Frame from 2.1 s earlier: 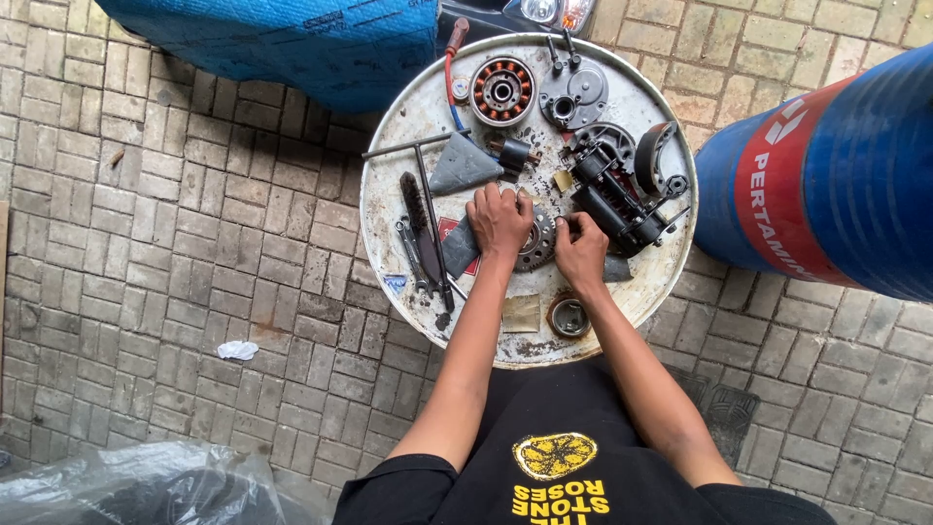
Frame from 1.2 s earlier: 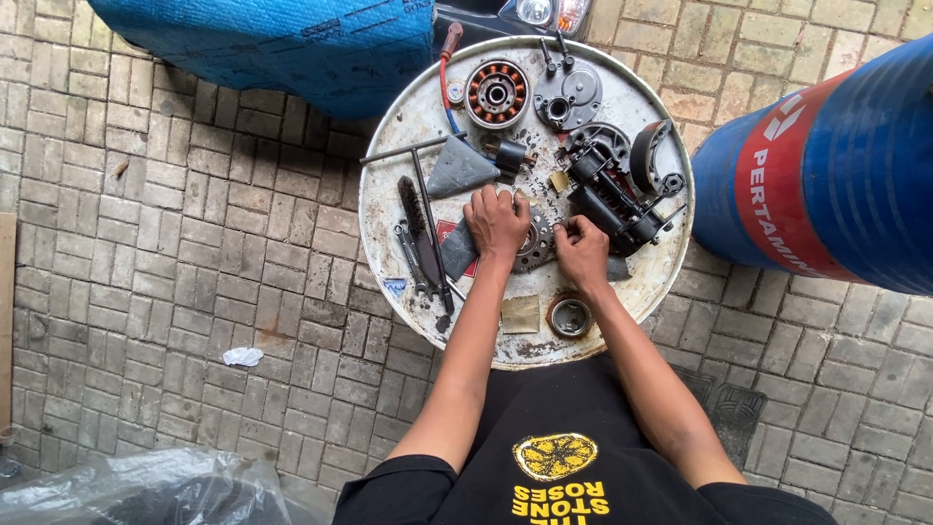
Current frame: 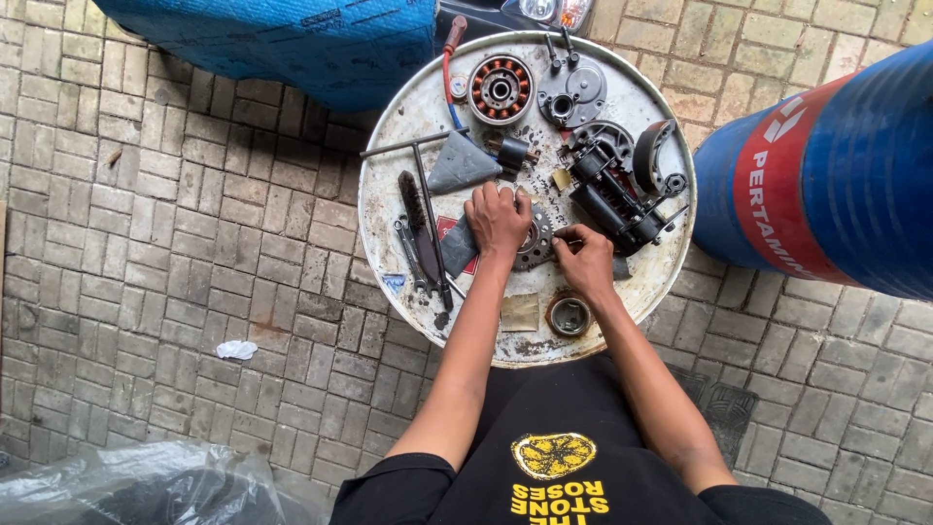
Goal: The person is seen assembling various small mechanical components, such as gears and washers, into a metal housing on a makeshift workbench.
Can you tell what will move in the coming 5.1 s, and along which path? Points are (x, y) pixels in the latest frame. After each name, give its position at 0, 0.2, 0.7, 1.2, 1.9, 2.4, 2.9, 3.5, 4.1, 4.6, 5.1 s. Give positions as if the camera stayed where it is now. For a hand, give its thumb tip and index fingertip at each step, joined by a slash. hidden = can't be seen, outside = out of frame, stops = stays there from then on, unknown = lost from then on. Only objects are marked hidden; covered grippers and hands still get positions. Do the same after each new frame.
right hand: (558, 243)/(556, 237) (559, 244)/(560, 239) (556, 240)/(559, 239) (554, 238)/(558, 239) (554, 230)/(553, 236) (553, 230)/(550, 235) (549, 233)/(550, 237) (548, 230)/(551, 232) (543, 242)/(546, 238) (540, 236)/(552, 219) (541, 229)/(554, 226)

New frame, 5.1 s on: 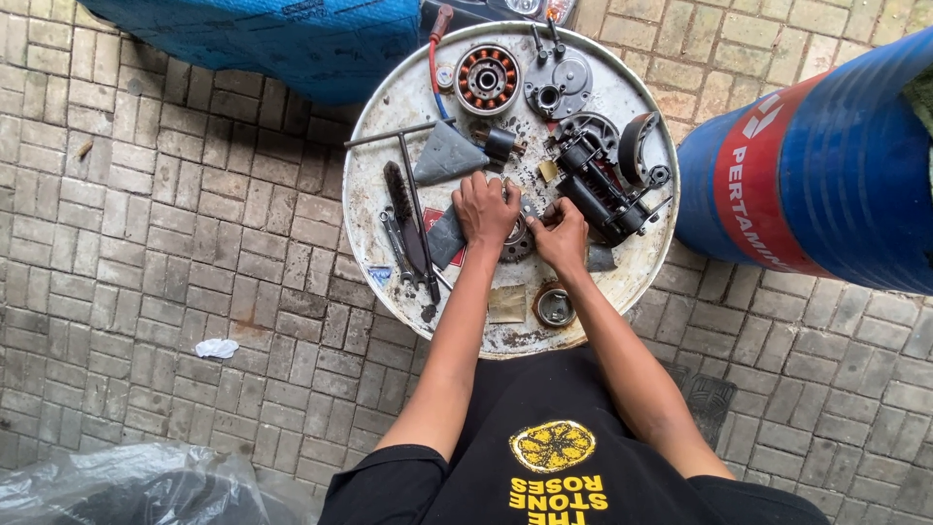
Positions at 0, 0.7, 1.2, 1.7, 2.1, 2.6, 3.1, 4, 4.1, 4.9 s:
right hand: (531, 221)/(544, 218) (531, 218)/(547, 220) (532, 218)/(546, 218) (532, 223)/(547, 221) (529, 224)/(541, 216) (532, 221)/(541, 214) (536, 212)/(538, 213) (553, 241)/(554, 237) (554, 240)/(555, 235) (539, 222)/(540, 221)

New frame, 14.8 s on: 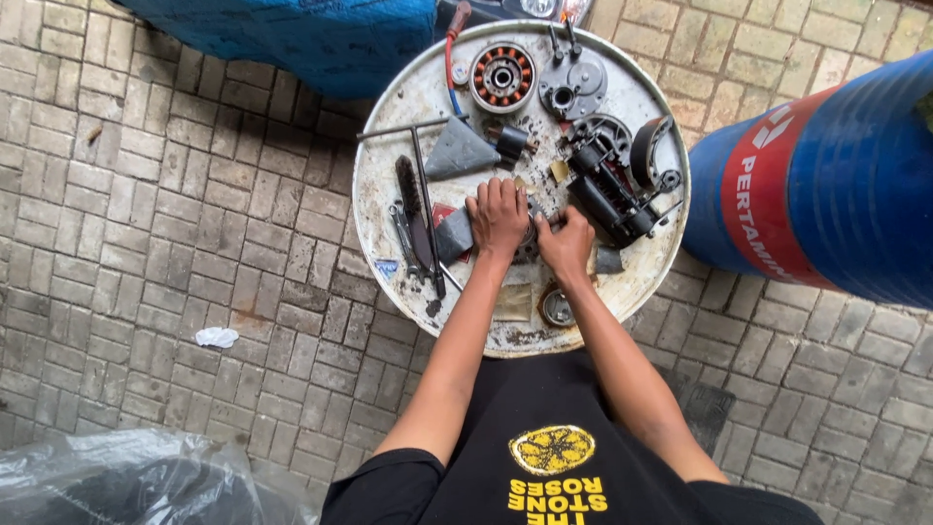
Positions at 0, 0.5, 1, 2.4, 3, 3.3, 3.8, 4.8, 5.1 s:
right hand: (538, 220)/(550, 227) (536, 223)/(548, 230) (535, 223)/(551, 217) (546, 231)/(552, 236) (544, 228)/(551, 234) (544, 220)/(550, 227) (545, 230)/(554, 238) (545, 222)/(548, 222) (544, 240)/(548, 242)

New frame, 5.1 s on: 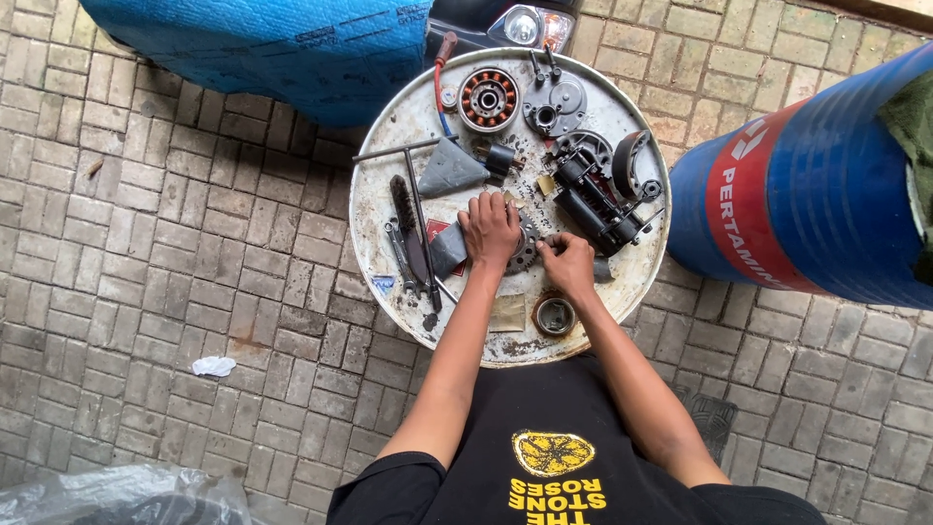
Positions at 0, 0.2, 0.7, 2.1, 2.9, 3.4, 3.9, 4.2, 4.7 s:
right hand: (537, 247)/(540, 250) (533, 242)/(538, 241) (532, 243)/(536, 243) (535, 240)/(541, 244) (536, 236)/(539, 236) (535, 235)/(537, 236) stops

